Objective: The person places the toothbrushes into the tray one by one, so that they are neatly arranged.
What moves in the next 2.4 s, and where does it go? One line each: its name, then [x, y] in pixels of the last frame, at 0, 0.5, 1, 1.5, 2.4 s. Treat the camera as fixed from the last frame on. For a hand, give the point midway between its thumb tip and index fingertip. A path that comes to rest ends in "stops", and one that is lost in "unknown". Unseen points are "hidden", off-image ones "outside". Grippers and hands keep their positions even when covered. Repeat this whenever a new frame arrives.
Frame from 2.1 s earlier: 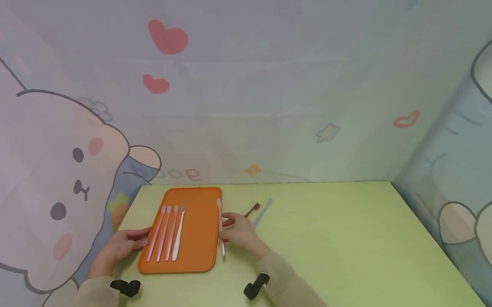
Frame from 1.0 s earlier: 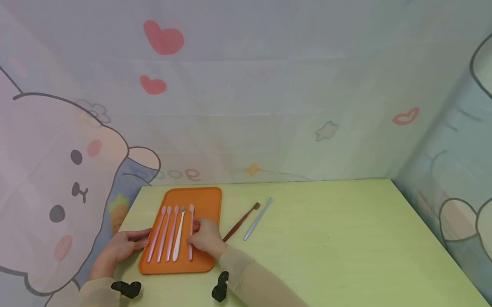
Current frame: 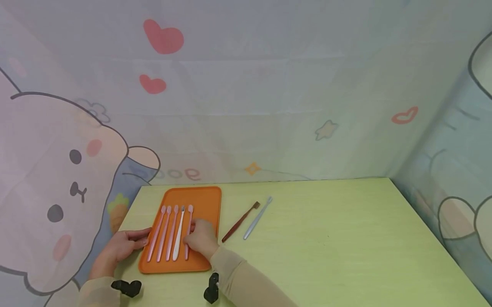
right hand: [189, 226] [188, 229] [188, 227] [188, 227] [204, 217]

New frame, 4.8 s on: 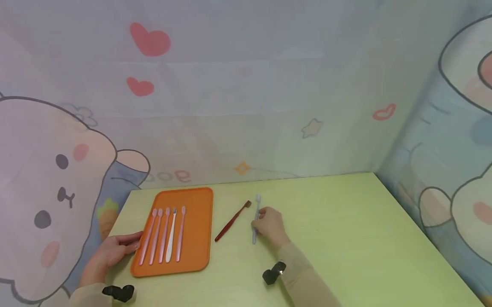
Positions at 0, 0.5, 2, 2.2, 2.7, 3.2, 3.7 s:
light blue toothbrush: [256, 218] [259, 222] [261, 220] [259, 220] [247, 221] [233, 221] [221, 223]
right hand: [254, 214] [257, 218] [258, 214] [256, 214] [244, 214] [231, 215] [219, 217]

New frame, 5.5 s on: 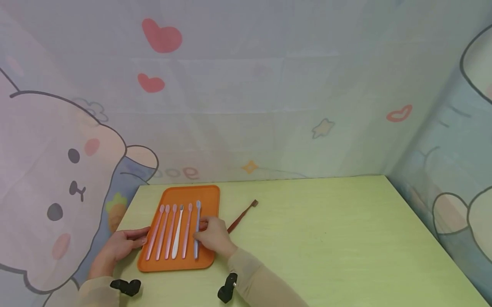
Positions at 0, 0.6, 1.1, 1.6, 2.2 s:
right hand: [198, 224] [196, 223] [196, 225] [197, 224] [215, 212]

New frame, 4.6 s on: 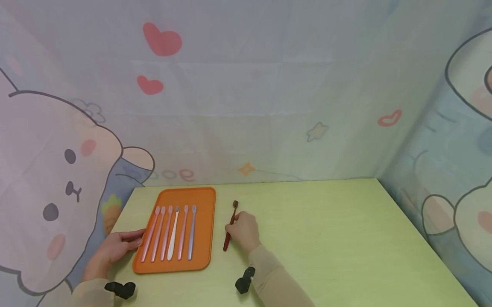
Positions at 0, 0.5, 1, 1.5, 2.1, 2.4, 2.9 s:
dark red toothbrush: [231, 225] [232, 225] [232, 224] [213, 225] [203, 229] stops
right hand: [230, 220] [231, 220] [231, 217] [213, 218] [203, 223] stops

